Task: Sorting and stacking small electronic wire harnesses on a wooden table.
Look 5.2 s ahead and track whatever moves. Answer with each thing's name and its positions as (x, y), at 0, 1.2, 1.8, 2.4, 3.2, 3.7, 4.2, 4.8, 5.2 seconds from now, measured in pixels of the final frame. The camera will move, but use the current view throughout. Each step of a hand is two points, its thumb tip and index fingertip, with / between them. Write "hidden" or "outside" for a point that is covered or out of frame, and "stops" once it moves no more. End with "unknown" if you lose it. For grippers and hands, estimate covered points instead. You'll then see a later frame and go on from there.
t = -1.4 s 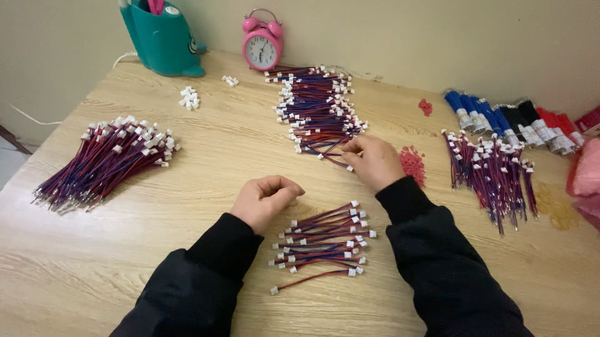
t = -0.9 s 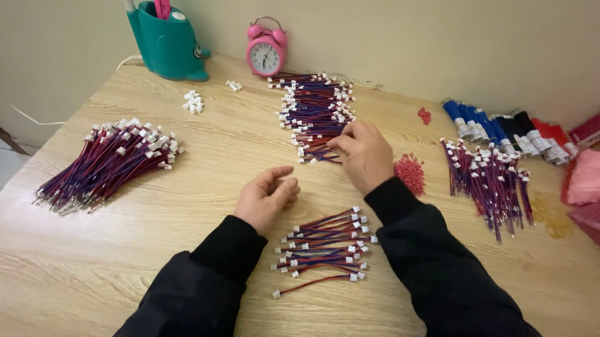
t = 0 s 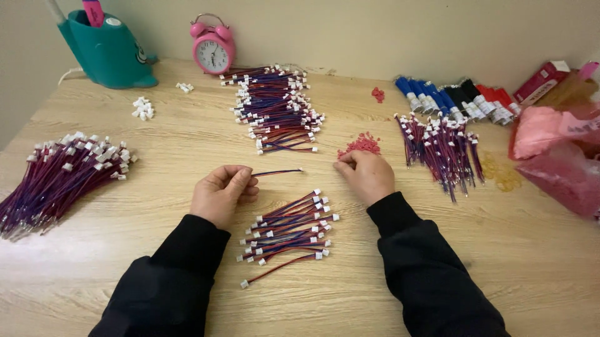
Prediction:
left hand: (248, 170)/(249, 171) (251, 172)/(253, 167) (267, 167)/(265, 158) (269, 167)/(263, 158) (271, 170)/(266, 158) (267, 169)/(263, 157) (267, 169)/(264, 156) (266, 170)/(262, 157) (274, 173)/(272, 159)
right hand: (337, 166)/(340, 162) (326, 153)/(326, 155) (282, 171)/(281, 159) (274, 170)/(267, 162) (272, 174)/(272, 170) (274, 172)/(272, 167) (272, 171)/(270, 167) (275, 174)/(270, 168) (277, 177)/(275, 171)

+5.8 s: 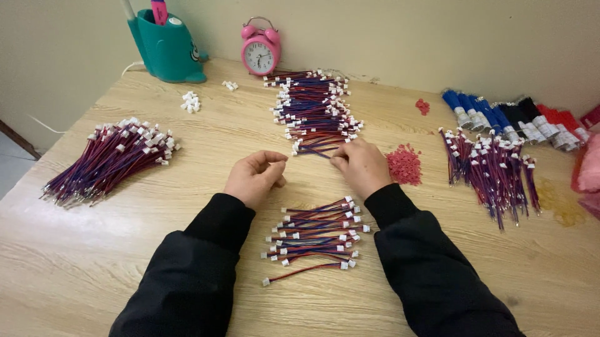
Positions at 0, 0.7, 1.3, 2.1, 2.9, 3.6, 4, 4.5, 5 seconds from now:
red and blue wire harness with white connectors: (319, 154) (306, 164) (308, 161) (313, 163) (323, 164) (318, 168) (318, 167) (312, 170) (309, 174)
left hand: (285, 166)/(287, 160) (284, 160)/(286, 154) (283, 156)/(284, 157) (288, 160)/(290, 159) (290, 166)/(291, 166) (291, 170)/(293, 163) (292, 169)/(292, 164) (296, 168)/(295, 163) (304, 171)/(301, 166)
right hand: (335, 163)/(336, 156) (325, 166)/(325, 164) (329, 158)/(325, 157) (340, 155)/(336, 155) (389, 168)/(376, 167) (359, 179)/(363, 179) (357, 172)/(360, 170) (329, 172)/(328, 160) (314, 176)/(314, 166)

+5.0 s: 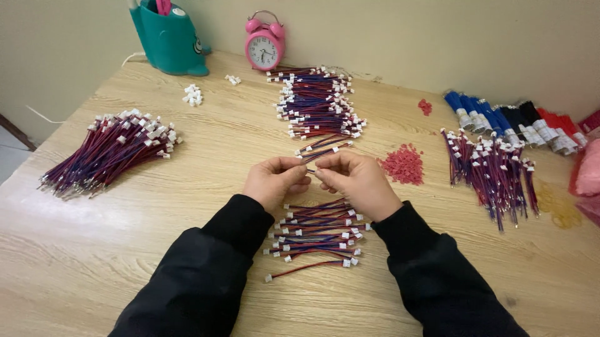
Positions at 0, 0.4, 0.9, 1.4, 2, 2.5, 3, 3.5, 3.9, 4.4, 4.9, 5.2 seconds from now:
red and blue wire harness with white connectors: (311, 171) (309, 169) (308, 171) (307, 171) (308, 171) (328, 191) (321, 201) stops
red and blue wire harness with white connectors: (319, 154) (319, 154) (319, 154) (319, 154) (319, 154) (318, 157) (315, 160) (326, 152) (321, 160) (319, 158) (320, 163) (305, 162)
left hand: (307, 168)/(303, 163) (306, 169)/(300, 158) (306, 171)/(301, 158) (306, 171)/(300, 156) (308, 173)/(305, 158) (303, 183)/(306, 174) (291, 176)/(288, 168) (295, 165)/(294, 159) (293, 164)/(291, 158) (294, 161)/(293, 157) stops
right hand: (317, 173)/(316, 163) (311, 173)/(307, 165) (307, 174)/(306, 169) (306, 175)/(306, 169) (314, 177)/(310, 168) (337, 161)/(335, 154) (342, 160)/(341, 147) (391, 167)/(384, 159) (384, 161)/(379, 155) (361, 171)/(365, 168) (355, 149)/(356, 146) (315, 167)/(311, 154)

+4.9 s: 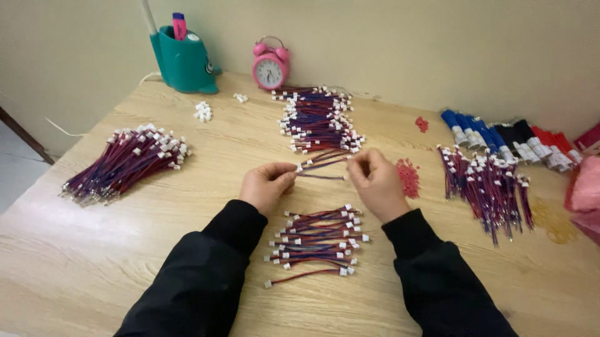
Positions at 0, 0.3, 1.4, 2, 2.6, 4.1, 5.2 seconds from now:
red and blue wire harness with white connectors: (320, 177) (304, 175) (303, 179) (304, 178) (301, 179) (317, 207) (317, 207)
left hand: (294, 175)/(294, 167) (296, 175)/(296, 167) (302, 180)/(298, 163) (303, 179)/(299, 163) (302, 180)/(300, 162) (295, 196)/(298, 178) (286, 176)/(288, 173)
right hand: (352, 163)/(352, 160) (313, 179)/(310, 168) (302, 182)/(302, 175) (303, 181)/(303, 174) (305, 180)/(300, 176) (326, 195)/(322, 190) (361, 172)/(366, 174)

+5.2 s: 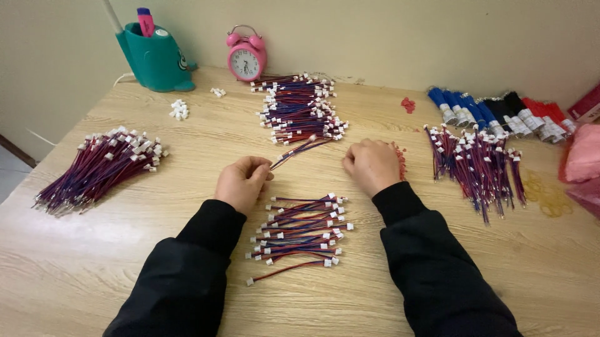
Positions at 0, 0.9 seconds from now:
right hand: (345, 159)/(351, 161) (297, 164)/(301, 166)

